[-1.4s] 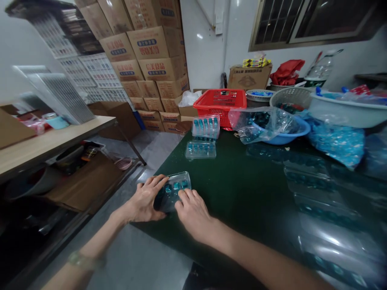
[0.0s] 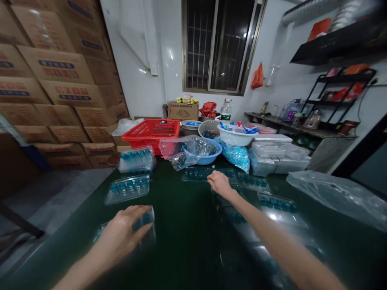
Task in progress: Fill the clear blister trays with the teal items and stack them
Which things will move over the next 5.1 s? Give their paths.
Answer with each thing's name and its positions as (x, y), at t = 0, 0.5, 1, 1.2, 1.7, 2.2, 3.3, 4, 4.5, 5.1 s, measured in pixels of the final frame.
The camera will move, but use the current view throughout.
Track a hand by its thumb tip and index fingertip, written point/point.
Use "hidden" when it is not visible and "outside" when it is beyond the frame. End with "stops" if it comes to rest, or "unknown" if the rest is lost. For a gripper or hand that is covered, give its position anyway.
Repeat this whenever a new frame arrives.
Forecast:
clear blister tray with teal items: (107, 246) (120, 234) (111, 255) hidden hidden hidden hidden hidden hidden hidden
clear blister tray with teal items: (197, 174) (185, 186) (134, 231) (118, 242) (131, 237) (125, 239) (117, 211) (130, 183) stops
clear blister tray with teal items: (227, 174) (227, 174) (227, 174) (227, 174) (227, 174) (227, 174) (227, 174) (227, 174) (227, 174) (192, 185)
clear blister tray with teal items: (229, 196) (229, 196) (229, 196) (229, 196) (229, 196) (229, 196) (229, 196) (229, 196) (230, 194) (214, 200)
right hand: (210, 180)/(211, 179) (193, 193)/(193, 196) (144, 250)/(145, 259) (127, 260)/(126, 270) (139, 239)/(139, 236) (150, 214)/(155, 211) unknown

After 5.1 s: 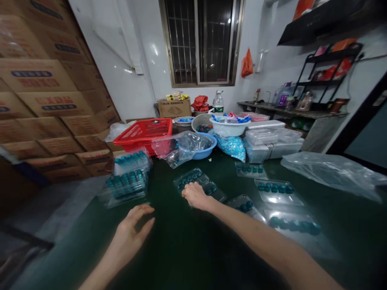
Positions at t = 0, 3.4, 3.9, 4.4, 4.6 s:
clear blister tray with teal items: (190, 180) (169, 225) (164, 238) (157, 258) (138, 269)
clear blister tray with teal items: hidden (261, 277) (221, 279) (200, 288) (200, 284)
left hand: (152, 221)/(153, 212) (183, 233)/(178, 201) unknown
right hand: (187, 198)/(186, 197) outside/(303, 284) (260, 289)/(250, 275) (217, 253)/(209, 253) (195, 247)/(195, 246)

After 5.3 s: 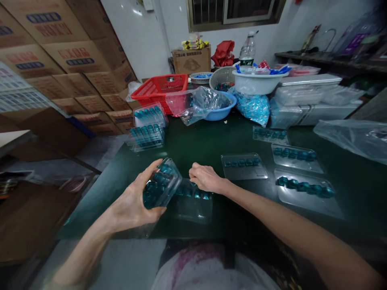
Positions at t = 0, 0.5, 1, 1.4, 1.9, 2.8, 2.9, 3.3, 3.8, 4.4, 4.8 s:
clear blister tray with teal items: (158, 189) (183, 198) (182, 202) (169, 208) (144, 141) (145, 128) stops
clear blister tray with teal items: (244, 166) (244, 166) (244, 166) (244, 166) (244, 166) (244, 166) (244, 166) (250, 162) (207, 158) (241, 189) (250, 193)
clear blister tray with teal items: (307, 192) (307, 192) (307, 192) (307, 192) (307, 192) (307, 192) (307, 192) (300, 185) (248, 190) hidden hidden
left hand: (162, 204)/(160, 161) (179, 223)/(193, 178) (181, 238)/(196, 187) (158, 237)/(168, 189) (130, 151)/(140, 122) (143, 133)/(143, 113) unknown
right hand: (191, 179)/(194, 181) (209, 184)/(208, 190) (196, 198)/(201, 205) (175, 208)/(177, 208) (145, 137)/(149, 132) (264, 152)/(261, 152) (289, 168)/(284, 166) (303, 203)/(296, 199) (246, 207)/(243, 209) (278, 215)/(267, 209) (307, 167)/(301, 163)

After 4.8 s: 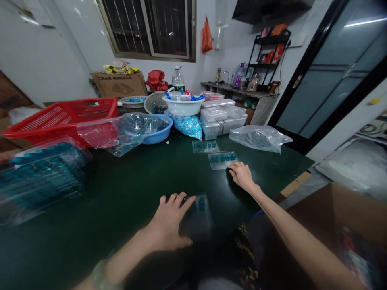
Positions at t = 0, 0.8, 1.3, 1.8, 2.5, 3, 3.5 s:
clear blister tray with teal items: (195, 214) (149, 197) hidden hidden hidden hidden hidden
clear blister tray with teal items: (224, 160) (144, 219) (156, 210) (155, 210) hidden hidden hidden
clear blister tray with teal items: (206, 146) (206, 146) (206, 146) (202, 151) (155, 208) (157, 210) (159, 210)
left hand: (190, 243)/(195, 197) (113, 236)/(97, 194) (148, 236)/(154, 194) (145, 242)/(147, 190) (132, 263)/(129, 197) (146, 242)/(150, 192) (142, 257)/(142, 197)
right hand: (232, 170)/(229, 168) (159, 218)/(158, 221) (179, 191)/(177, 187) (204, 156)/(205, 159) (156, 230)/(158, 234) (170, 197)/(172, 199) (152, 205)/(155, 205)

